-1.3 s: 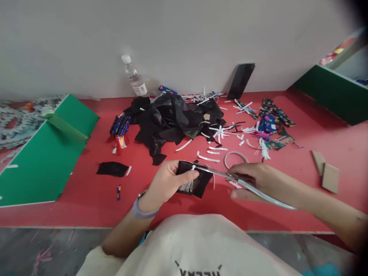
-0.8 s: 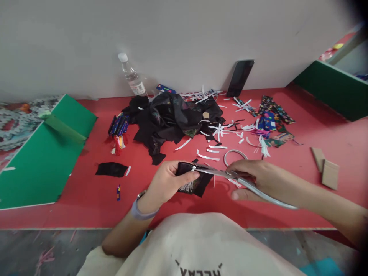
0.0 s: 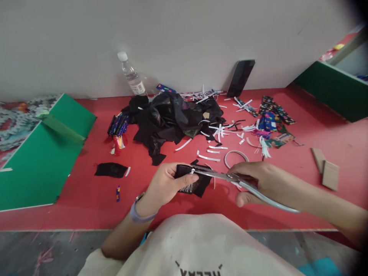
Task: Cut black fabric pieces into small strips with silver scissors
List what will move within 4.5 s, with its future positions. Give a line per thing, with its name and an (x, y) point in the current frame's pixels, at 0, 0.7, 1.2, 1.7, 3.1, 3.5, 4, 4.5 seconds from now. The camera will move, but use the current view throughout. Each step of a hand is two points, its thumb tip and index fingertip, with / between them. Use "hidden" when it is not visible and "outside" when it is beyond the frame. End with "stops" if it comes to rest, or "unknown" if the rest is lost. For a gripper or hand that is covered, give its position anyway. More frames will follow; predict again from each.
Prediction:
right hand: (233, 202)/(231, 182) (234, 204)/(236, 186) (233, 201)/(241, 188) (236, 207)/(235, 184) (230, 202)/(236, 186) (230, 207)/(233, 184) (229, 206)/(232, 183) (229, 204)/(236, 186)

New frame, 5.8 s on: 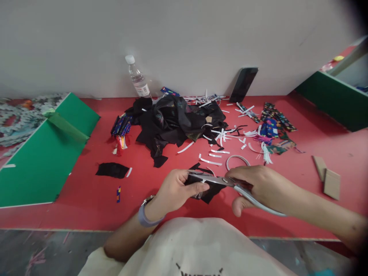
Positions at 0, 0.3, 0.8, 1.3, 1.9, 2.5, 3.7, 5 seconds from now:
black fabric piece with white fringe: (205, 188) (206, 188) (207, 189) (209, 192) (209, 193) (208, 193) (209, 195) (208, 196)
left hand: (209, 185)/(209, 186) (211, 186)/(210, 187) (212, 188)/(211, 188) (214, 190)/(211, 192) (214, 190)/(212, 189) (213, 190)/(212, 188) (215, 195)/(215, 188) (215, 196)/(216, 190)

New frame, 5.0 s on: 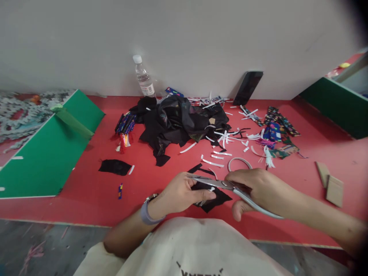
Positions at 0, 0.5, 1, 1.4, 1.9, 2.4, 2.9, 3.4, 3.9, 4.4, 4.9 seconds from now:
silver scissors: (228, 186) (226, 183) (226, 159) (223, 152) (238, 143) (245, 150) (231, 169) (229, 175) (229, 175) stops
black fabric piece with white fringe: (210, 195) (210, 194) (206, 190) (206, 171) (197, 155) (194, 158) (179, 156) (181, 157) (181, 159) stops
left hand: (218, 195)/(218, 190) (217, 194)/(211, 199) (217, 187)/(209, 157) (213, 177)/(204, 146) (219, 181)/(215, 180) (207, 158)/(204, 148) (195, 155)/(192, 157) (198, 162)/(194, 162) (198, 163)/(196, 168) (198, 163)/(196, 165) (195, 166)/(195, 170)
right hand: (228, 216)/(234, 193) (226, 210)/(232, 191) (214, 176)/(214, 164) (215, 164)/(213, 153) (216, 150)/(221, 143) (217, 157)/(225, 149) (218, 177)/(220, 168) (221, 189)/(226, 177) (221, 193)/(226, 179) (220, 189)/(224, 178) (222, 195)/(226, 180)

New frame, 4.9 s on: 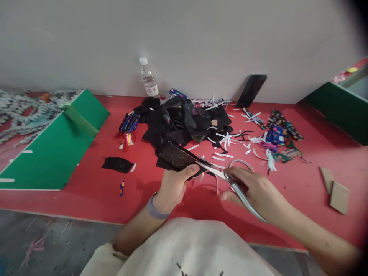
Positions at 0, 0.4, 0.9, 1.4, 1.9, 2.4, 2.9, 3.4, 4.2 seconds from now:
left hand: (196, 165)/(195, 169) (197, 167)/(195, 172) (198, 168)/(195, 173) (197, 167)/(193, 175) (197, 167)/(193, 175) (197, 168)/(194, 173) (197, 170)/(195, 170) (196, 169)/(195, 172) (201, 172)/(201, 173)
right hand: (221, 195)/(226, 181) (221, 196)/(227, 182) (223, 197)/(228, 183) (224, 200)/(229, 185) stops

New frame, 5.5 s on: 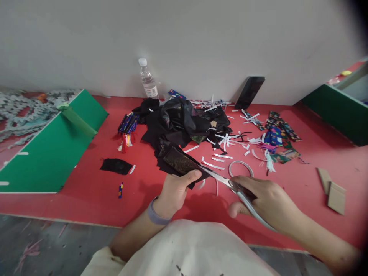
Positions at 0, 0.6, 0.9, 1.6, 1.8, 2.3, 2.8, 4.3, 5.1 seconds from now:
black fabric piece with white fringe: (183, 164) (184, 165) (186, 166) (181, 163) (180, 162) (181, 162) (181, 162) (188, 165) (189, 168)
left hand: (198, 171)/(196, 174) (201, 172)/(198, 181) (202, 172)/(200, 174) (199, 169)/(195, 171) (196, 167)/(192, 165) (198, 168)/(195, 173) (197, 168)/(194, 177) (204, 172)/(202, 177) (204, 175)/(201, 173)
right hand: (227, 202)/(233, 188) (226, 198)/(233, 189) (225, 199)/(231, 186) (225, 195)/(230, 185) (226, 195)/(230, 185) (224, 201)/(230, 191) (225, 205)/(231, 193) (223, 206)/(231, 196) (223, 203)/(228, 189)

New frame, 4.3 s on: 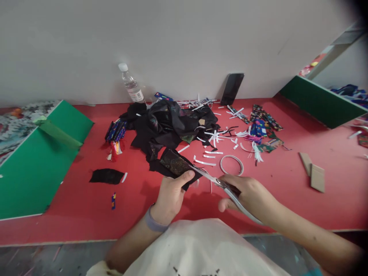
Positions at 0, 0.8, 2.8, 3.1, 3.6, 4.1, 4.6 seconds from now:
left hand: (193, 171)/(192, 176) (194, 174)/(191, 172) (197, 177)/(195, 179) (188, 173)/(188, 171) (189, 169)/(182, 167) stops
right hand: (214, 202)/(222, 191) (215, 199)/(219, 185) (213, 197)/(221, 187) (214, 196)/(222, 187) (214, 197)/(219, 184) (215, 197)/(221, 187) (216, 196)/(223, 189)

